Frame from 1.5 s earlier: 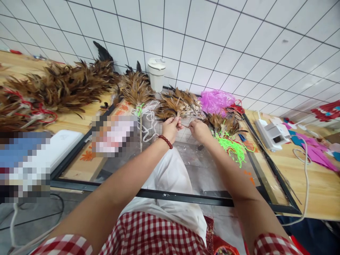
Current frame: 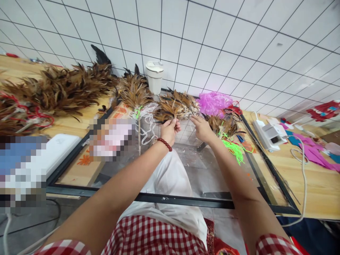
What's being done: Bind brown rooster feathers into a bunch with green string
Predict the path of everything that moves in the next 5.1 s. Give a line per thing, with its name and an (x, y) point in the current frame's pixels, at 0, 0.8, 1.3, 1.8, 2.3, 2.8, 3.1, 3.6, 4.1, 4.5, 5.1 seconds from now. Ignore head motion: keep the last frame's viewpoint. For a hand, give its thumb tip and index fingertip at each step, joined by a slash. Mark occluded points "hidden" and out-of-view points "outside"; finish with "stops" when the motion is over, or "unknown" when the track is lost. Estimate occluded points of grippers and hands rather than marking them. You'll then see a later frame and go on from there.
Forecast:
small bunch of brown feathers: (173, 111) (176, 111) (177, 112) (176, 111) (178, 113) (183, 116) (186, 117) (190, 118) (193, 121) (197, 124) (196, 125)
left hand: (177, 118)/(177, 121) (177, 118)/(177, 120) (180, 118)/(180, 122) (180, 119)/(180, 122) (183, 121)/(183, 123) (187, 125)/(187, 128) (190, 127)/(188, 131) (191, 128)/(187, 133) (192, 131)/(188, 136) (193, 133)/(191, 137) (189, 133)/(189, 137)
right hand: (197, 129)/(188, 119) (194, 130)/(190, 131) (189, 131)/(187, 131) (190, 130)/(190, 129) (192, 125)/(193, 125) (189, 128)/(190, 128) (189, 128)/(190, 128) (190, 128)/(190, 130) (190, 133)/(189, 135) (191, 129)/(191, 133) (188, 131)/(190, 130)

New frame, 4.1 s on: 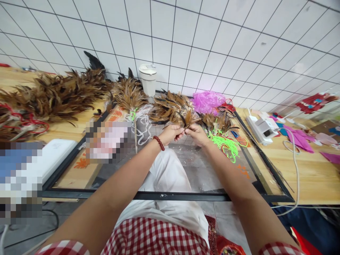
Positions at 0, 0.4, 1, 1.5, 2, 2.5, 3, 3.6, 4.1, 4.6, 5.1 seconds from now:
small bunch of brown feathers: (188, 120) (192, 122) (191, 123) (190, 125) (190, 121) (176, 112) (168, 111) (177, 114) (171, 112) (175, 113) (186, 120)
left hand: (186, 129)/(183, 135) (188, 131)/(186, 135) (185, 132)/(185, 136) (184, 129)/(185, 136) (184, 127)/(185, 132) (180, 120)/(179, 124) (173, 117)/(172, 121) (182, 123)/(181, 126) (177, 120)/(175, 123) (180, 122)/(179, 125) (184, 129)/(183, 132)
right hand: (185, 131)/(184, 133) (186, 128)/(186, 131) (183, 129)/(185, 129) (183, 129)/(185, 128) (184, 129)/(190, 120) (191, 123)/(190, 121) (187, 129)/(187, 131) (186, 126)/(189, 129) (188, 124)/(191, 126) (189, 124)/(191, 125) (186, 126)/(187, 128)

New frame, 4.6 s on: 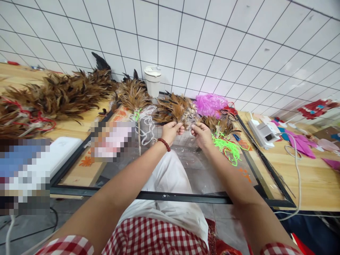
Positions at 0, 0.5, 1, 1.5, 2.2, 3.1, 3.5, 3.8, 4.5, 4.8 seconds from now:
small bunch of brown feathers: (178, 115) (189, 121) (181, 115) (188, 121) (176, 113) (184, 118) (185, 118) (183, 118) (193, 123) (196, 125)
left hand: (183, 123)/(182, 126) (187, 130)/(186, 133) (183, 125)/(181, 129) (186, 132)/(185, 135) (181, 121)/(180, 125) (188, 127)/(187, 130) (187, 128)/(186, 131) (187, 127)/(186, 130) (193, 131)/(191, 135) (195, 135)/(196, 139)
right hand: (192, 126)/(194, 127) (189, 128)/(190, 129) (191, 127)/(189, 128) (188, 130)/(186, 131) (190, 129)/(190, 125) (187, 127)/(189, 129) (188, 130)/(185, 131) (187, 133)/(183, 129) (190, 133)/(189, 136) (194, 129)/(190, 131)

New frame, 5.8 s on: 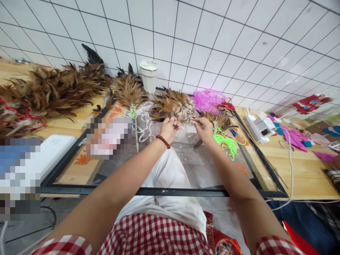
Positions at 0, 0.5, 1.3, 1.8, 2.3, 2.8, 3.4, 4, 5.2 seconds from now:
small bunch of brown feathers: (171, 110) (169, 110) (177, 111) (179, 113) (180, 112) (171, 109) (179, 111) stops
left hand: (174, 117)/(176, 120) (173, 117)/(174, 121) (183, 119)/(183, 122) (187, 120)/(185, 123) (185, 121)/(184, 124) (174, 117)/(175, 121) (182, 122)/(182, 125) (177, 118)/(179, 122) (181, 118)/(182, 122)
right hand: (194, 122)/(192, 119) (192, 123)/(191, 124) (184, 123)/(182, 125) (185, 126)/(183, 127) (186, 125)/(188, 127) (192, 127)/(191, 124) (190, 125)/(189, 124) (197, 123)/(194, 122) (190, 125)/(190, 118)

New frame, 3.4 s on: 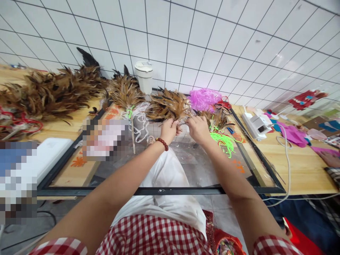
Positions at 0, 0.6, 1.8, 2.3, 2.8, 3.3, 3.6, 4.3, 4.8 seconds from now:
small bunch of brown feathers: (175, 111) (172, 108) (174, 109) (167, 109) (179, 114) (172, 107) (168, 108) (179, 111) (182, 113)
left hand: (178, 121)/(179, 124) (173, 118)/(175, 122) (177, 118)/(178, 122) (170, 117)/(172, 121) (181, 123)/(180, 127) (176, 118)/(177, 122) (171, 117)/(172, 120) (182, 121)/(180, 126) (184, 124)/(182, 129)

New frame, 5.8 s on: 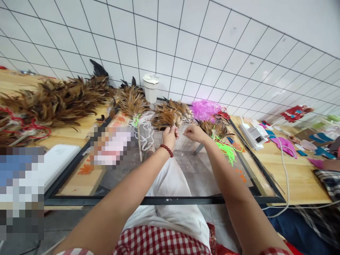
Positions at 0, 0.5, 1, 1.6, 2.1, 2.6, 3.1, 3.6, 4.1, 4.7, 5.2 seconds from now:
small bunch of brown feathers: (170, 118) (171, 118) (175, 118) (179, 119) (192, 133) (194, 145) (188, 140) (187, 139) (179, 136) (185, 145) (179, 140)
left hand: (175, 125)/(176, 129) (174, 125)/(176, 129) (178, 127)/(179, 131) (182, 130)/(182, 133) (190, 135)/(185, 140) (193, 134)/(191, 139) (191, 131)/(189, 135) (190, 132)/(187, 138) (182, 123)/(182, 128) (197, 136)/(193, 140) (188, 127)/(185, 133)
right hand: (185, 134)/(184, 135) (190, 138)/(189, 137) (190, 134)/(187, 131) (190, 135)/(186, 129) (190, 137)/(187, 136) (186, 137)/(188, 141) (193, 131)/(190, 129) (190, 132)/(189, 133) (190, 139)/(191, 140) (192, 132)/(192, 136) (215, 141)/(217, 143)

